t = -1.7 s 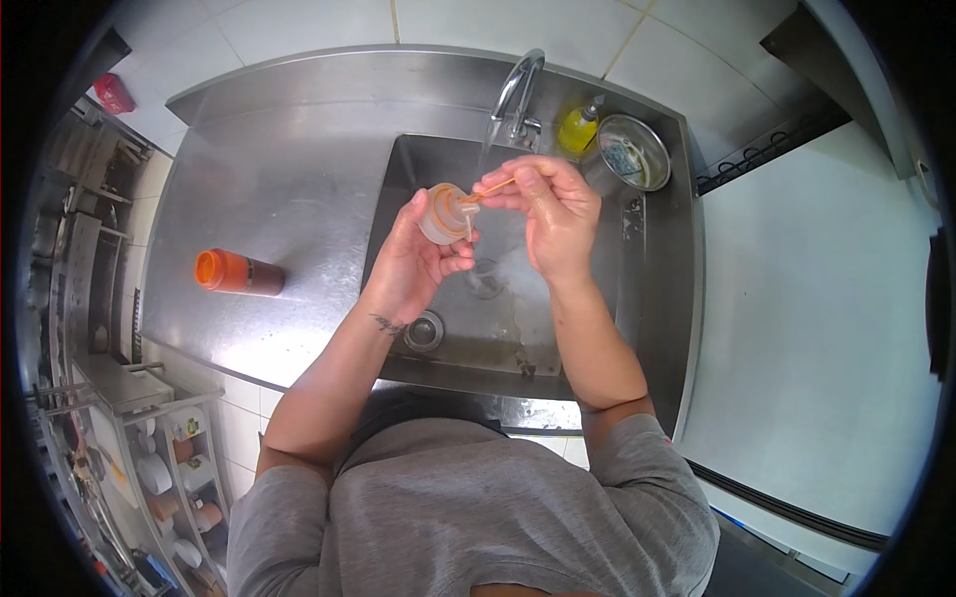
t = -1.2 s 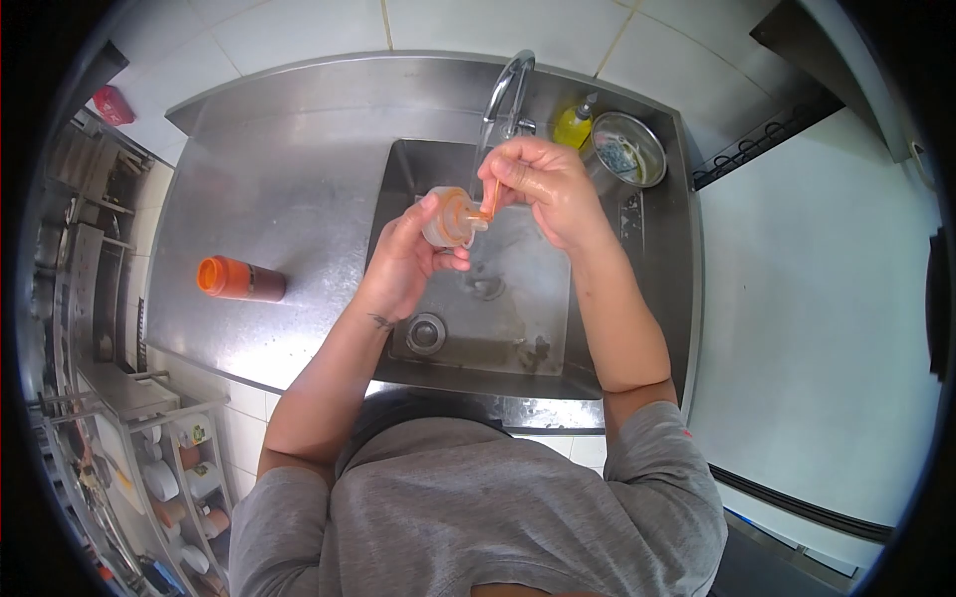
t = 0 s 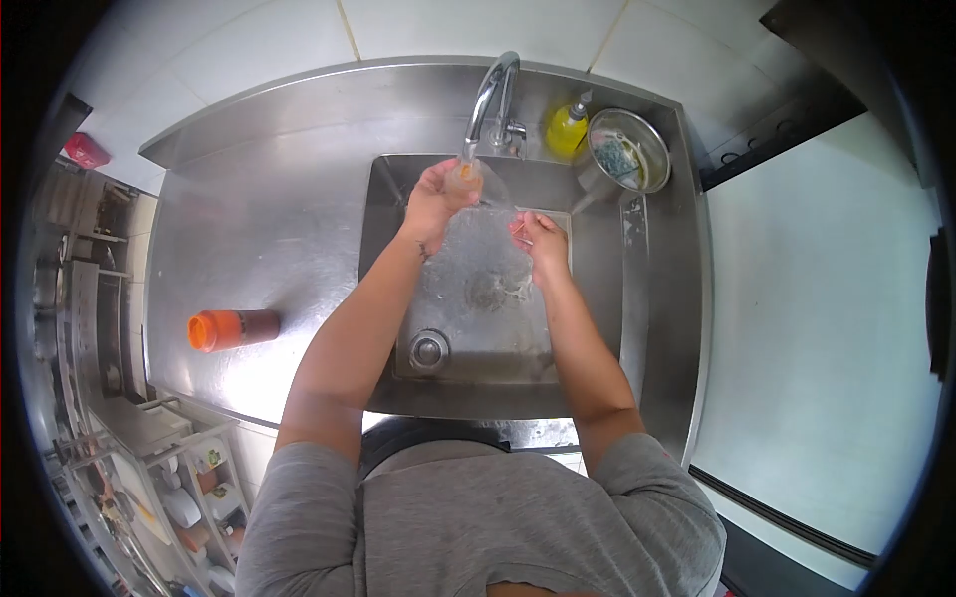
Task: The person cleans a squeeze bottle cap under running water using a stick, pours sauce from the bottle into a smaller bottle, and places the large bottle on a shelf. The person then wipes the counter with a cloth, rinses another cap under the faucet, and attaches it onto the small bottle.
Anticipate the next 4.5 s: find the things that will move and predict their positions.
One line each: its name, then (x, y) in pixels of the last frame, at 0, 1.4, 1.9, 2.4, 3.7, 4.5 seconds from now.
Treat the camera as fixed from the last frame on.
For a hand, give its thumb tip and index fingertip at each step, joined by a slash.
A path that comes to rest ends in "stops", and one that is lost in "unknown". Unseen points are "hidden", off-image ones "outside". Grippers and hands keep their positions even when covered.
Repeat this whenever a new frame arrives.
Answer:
translucent squeeze bottle cap: (463, 181) (490, 204) (461, 191) (471, 190) (464, 188) (467, 199)
thin wooden stick: (524, 233) (523, 277) (519, 277) (512, 274) hidden hidden
left hand: (473, 194)/(458, 164) (501, 228)/(484, 183) (473, 211)/(450, 180) (457, 182)/(475, 197) (445, 179)/(477, 192) (448, 187)/(474, 202)
right hand: (529, 213)/(517, 216) (526, 257)/(518, 260) (521, 254)/(513, 259) (516, 252)/(506, 257) (472, 202)/(476, 200) (482, 193)/(487, 192)

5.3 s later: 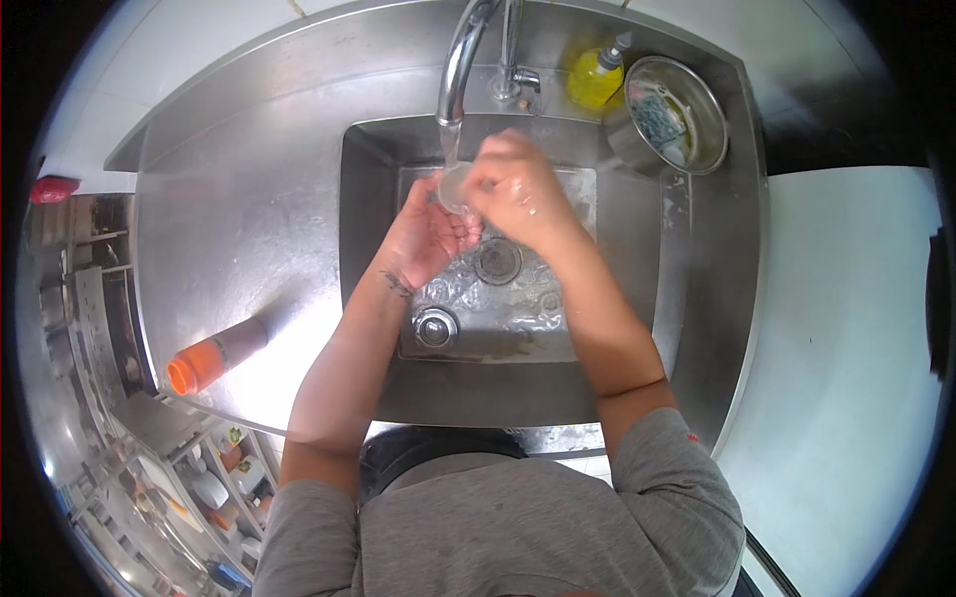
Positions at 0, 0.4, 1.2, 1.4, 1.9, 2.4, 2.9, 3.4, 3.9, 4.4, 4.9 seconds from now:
translucent squeeze bottle cap: (459, 188) (459, 186) (465, 184) (482, 177) (485, 181) (449, 176) (444, 187) (441, 182) (459, 211) (460, 211) (471, 222)
soapy green scouring sponge: (656, 121) (656, 121) (656, 121) (656, 121) (656, 121) (656, 121) (656, 121) (656, 121) (652, 106) (495, 209) (498, 229)
left hand: (436, 172)/(477, 192) (436, 171)/(476, 190) (462, 184)/(468, 192) (491, 195)/(474, 172) (488, 191)/(475, 176) (467, 195)/(435, 160) (460, 206)/(430, 162) (457, 202)/(428, 160) (476, 234)/(450, 184) (436, 192)/(463, 181) (468, 221)/(475, 193)
right hand: (475, 188)/(483, 188) (471, 206)/(481, 206) (483, 190)/(488, 184) (496, 180)/(493, 179) (499, 179)/(499, 173) (664, 133)/(671, 131) (448, 162)/(453, 155) (450, 160)/(450, 167) (649, 117)/(659, 98) (510, 201)/(505, 178) (490, 204)/(493, 189)

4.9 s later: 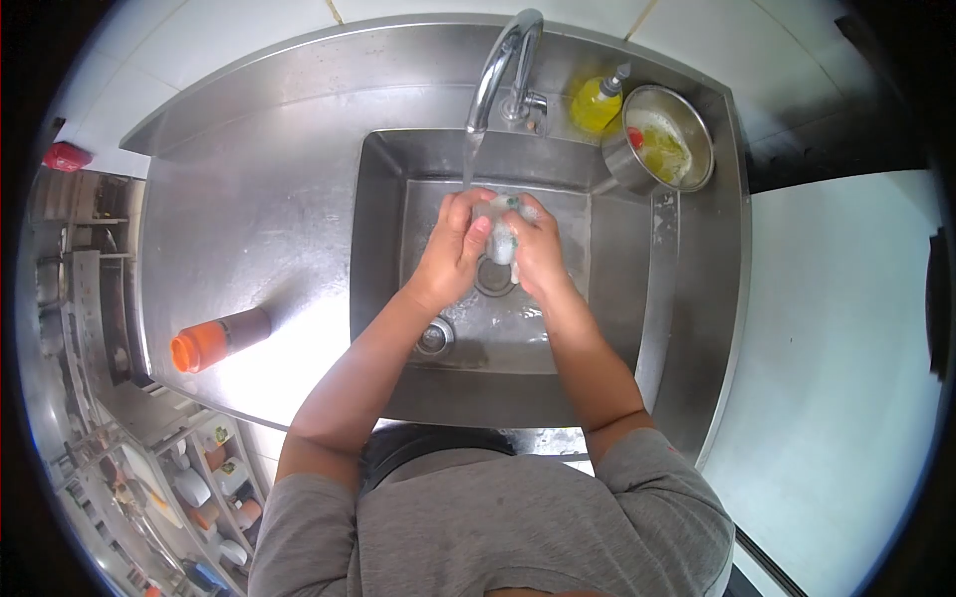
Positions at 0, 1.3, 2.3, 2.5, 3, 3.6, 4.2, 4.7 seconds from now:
translucent squeeze bottle cap: (484, 221) (441, 200) (451, 178) (453, 178) (462, 179) (446, 181) (465, 178) (453, 175)
soapy green scouring sponge: (506, 230) (518, 256) (647, 148) stops
left hand: (483, 218)/(488, 196) (425, 190)/(433, 180) (436, 170)/(451, 157) (438, 172)/(450, 157) (445, 171)/(461, 160) (420, 160)/(454, 159) (483, 192)/(452, 151) (466, 186)/(441, 152)
right hand: (500, 209)/(502, 197) (511, 210)/(504, 224) (472, 181)/(467, 178) (466, 183)/(462, 178) (480, 178)/(476, 173) (460, 176)/(461, 176) (489, 160)/(484, 166) (489, 176)/(486, 170)

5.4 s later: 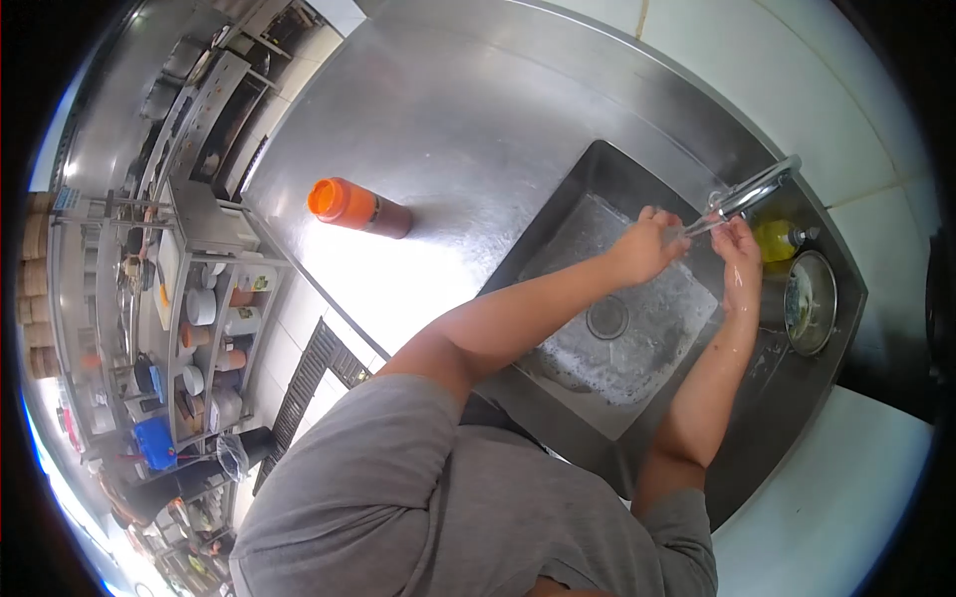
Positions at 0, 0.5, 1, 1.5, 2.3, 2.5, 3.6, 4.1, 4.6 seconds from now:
translucent squeeze bottle cap: (672, 237) (635, 249) (584, 260) (471, 229) (184, 346) (184, 362) (198, 456) (181, 470) (183, 528)
large orange sauce squeeze bottle: (361, 209) (361, 209) (361, 209) (364, 213) (226, 343) (219, 361) (219, 459) (201, 472) (201, 519)
left hand: (685, 254)/(673, 224) (631, 224)/(641, 231) (568, 242)/(597, 260) (371, 241)/(331, 219) (218, 365)/(206, 339) (215, 376)/(200, 362) (214, 459)/(209, 463) (195, 475)/(193, 473) (193, 521)/(194, 518)
right hand: (713, 228)/(715, 211) (725, 221)/(734, 216) (621, 271)/(643, 238) (451, 252)/(475, 204) (191, 357)/(181, 342) (189, 376)/(183, 354) (200, 458)/(197, 453) (182, 470)/(181, 470) (175, 523)/(191, 538)

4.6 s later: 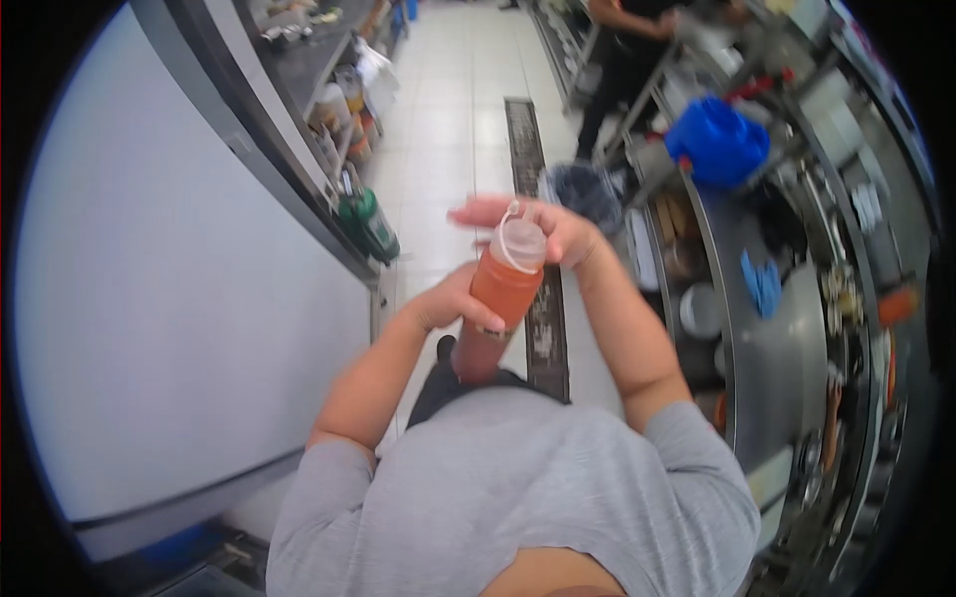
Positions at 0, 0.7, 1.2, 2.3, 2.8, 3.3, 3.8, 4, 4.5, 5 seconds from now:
translucent squeeze bottle cap: (518, 243) outside outside outside outside outside outside outside outside outside
large orange sauce squeeze bottle: (494, 310) (462, 24) outside outside outside outside outside outside outside outside
left hand: (502, 328)/(522, 274) (478, 31)/(474, 20) outside outside outside outside outside outside outside outside
right hand: (562, 255)/(472, 205) outside outside outside outside outside outside outside outside outside

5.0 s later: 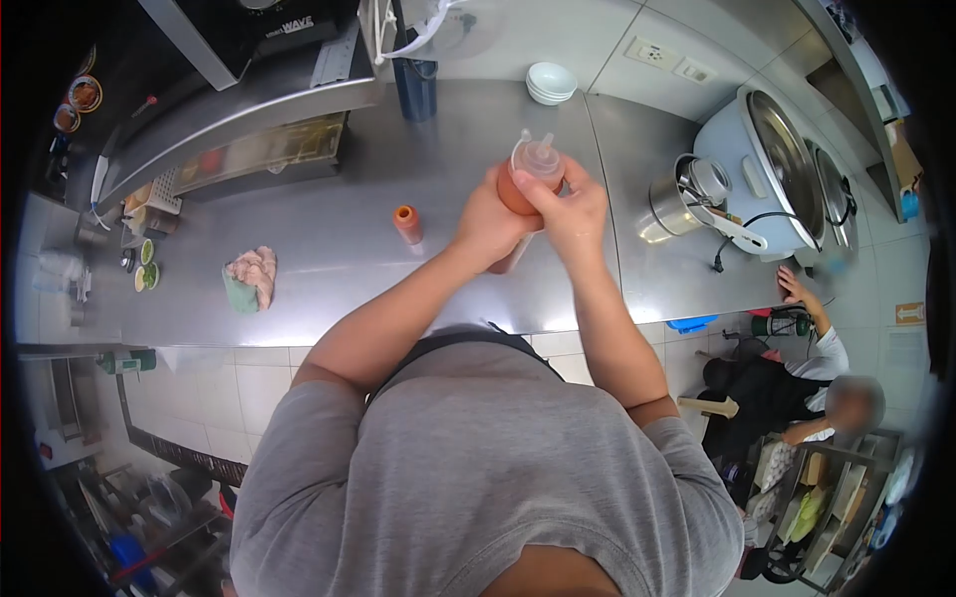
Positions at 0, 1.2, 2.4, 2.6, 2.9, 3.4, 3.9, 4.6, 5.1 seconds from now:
translucent squeeze bottle cap: (538, 163) (439, 207) (382, 195) (380, 195) (381, 194) (382, 192) (383, 193) (384, 192) (458, 177)
large orange sauce squeeze bottle: (517, 206) (511, 210) (445, 156) (441, 154) (442, 152) (443, 151) (445, 151) (446, 151) (517, 181)
left hand: (549, 217)/(533, 170) (449, 233)/(463, 171) (390, 190)/(406, 175) stops
right hand: (516, 179)/(537, 156) (561, 202)/(532, 184) (441, 155)/(476, 123) (436, 153)/(472, 121) (438, 149)/(474, 119) (440, 145)/(476, 116) (442, 144)/(477, 115) (445, 144)/(482, 116) (552, 173)/(550, 168)

